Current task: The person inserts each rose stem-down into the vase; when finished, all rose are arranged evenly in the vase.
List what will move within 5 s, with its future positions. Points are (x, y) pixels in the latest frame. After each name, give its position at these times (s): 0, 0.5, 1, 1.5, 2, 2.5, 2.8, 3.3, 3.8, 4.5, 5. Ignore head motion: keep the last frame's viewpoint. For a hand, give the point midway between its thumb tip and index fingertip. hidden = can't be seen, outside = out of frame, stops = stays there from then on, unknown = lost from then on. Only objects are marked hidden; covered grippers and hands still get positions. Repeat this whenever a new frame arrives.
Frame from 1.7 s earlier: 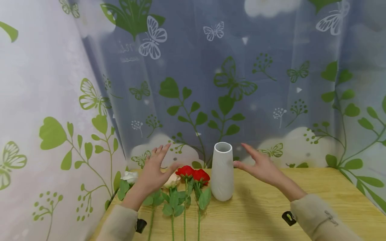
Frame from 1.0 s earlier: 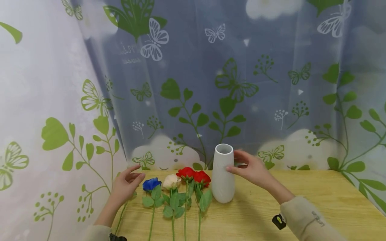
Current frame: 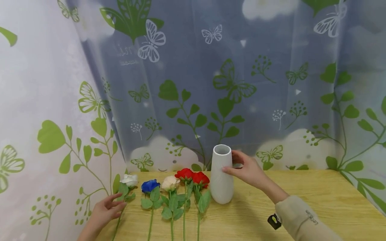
white rose: (129, 180) (129, 180) (129, 180) (129, 180) (129, 181) (127, 172) (124, 162) (120, 145) (107, 132) (107, 115) (120, 103)
left hand: (128, 193) (126, 200) (125, 203) (125, 206) (127, 206) (129, 200) (133, 192) (138, 173) (142, 156) (151, 132) (164, 122)

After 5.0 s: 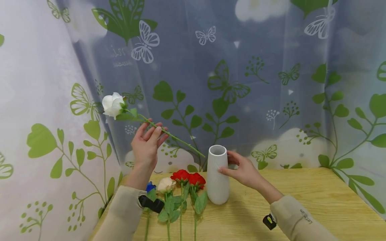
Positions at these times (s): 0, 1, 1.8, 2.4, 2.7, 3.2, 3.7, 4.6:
white rose: (113, 105) (135, 107) (167, 104) (180, 105) (192, 107) (194, 112) (198, 118) (213, 123)
left hand: (158, 123) (178, 124) (201, 134) (209, 138) (213, 139) (214, 140) (211, 144) (198, 154)

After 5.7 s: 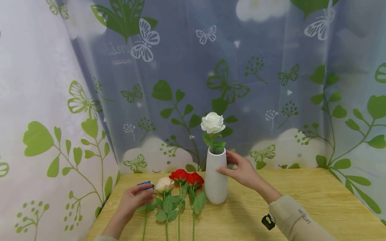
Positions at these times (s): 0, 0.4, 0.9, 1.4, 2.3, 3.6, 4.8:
blue rose: (145, 185) (145, 185) (145, 185) (144, 188) (139, 188) (126, 148) (117, 129)
left hand: (155, 184) (148, 196) (148, 207) (151, 207) (149, 204) (146, 160) (153, 132)

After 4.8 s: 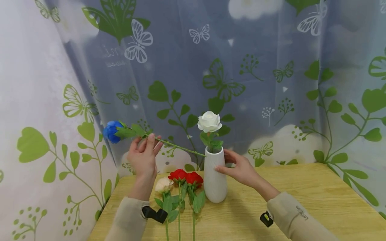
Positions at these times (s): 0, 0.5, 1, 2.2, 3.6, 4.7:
blue rose: (113, 132) (126, 119) (153, 112) (198, 120) stops
left hand: (150, 133) (167, 125) (187, 127) (209, 145) (189, 154) (166, 190)

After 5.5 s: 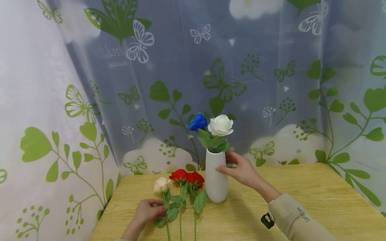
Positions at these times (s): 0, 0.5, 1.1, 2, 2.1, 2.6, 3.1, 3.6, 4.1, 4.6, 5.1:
peach rose: (162, 185) (161, 186) (160, 178) (142, 159) (138, 157) (119, 156) (115, 153) (117, 142) (131, 134) (151, 124) (175, 118)
left hand: (167, 201) (168, 202) (168, 193) (161, 175) (158, 172) (149, 162) (150, 152) (153, 141) (165, 137) (181, 134) (198, 135)

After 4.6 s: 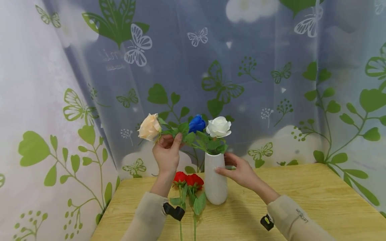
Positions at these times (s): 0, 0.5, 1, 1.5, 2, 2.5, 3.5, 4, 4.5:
peach rose: (150, 127) (173, 121) (185, 123) (191, 123) (196, 124) (198, 128) (196, 130) stops
left hand: (180, 137) (197, 137) (204, 141) (207, 141) (209, 143) (210, 148) (198, 157) (185, 170) (178, 185)

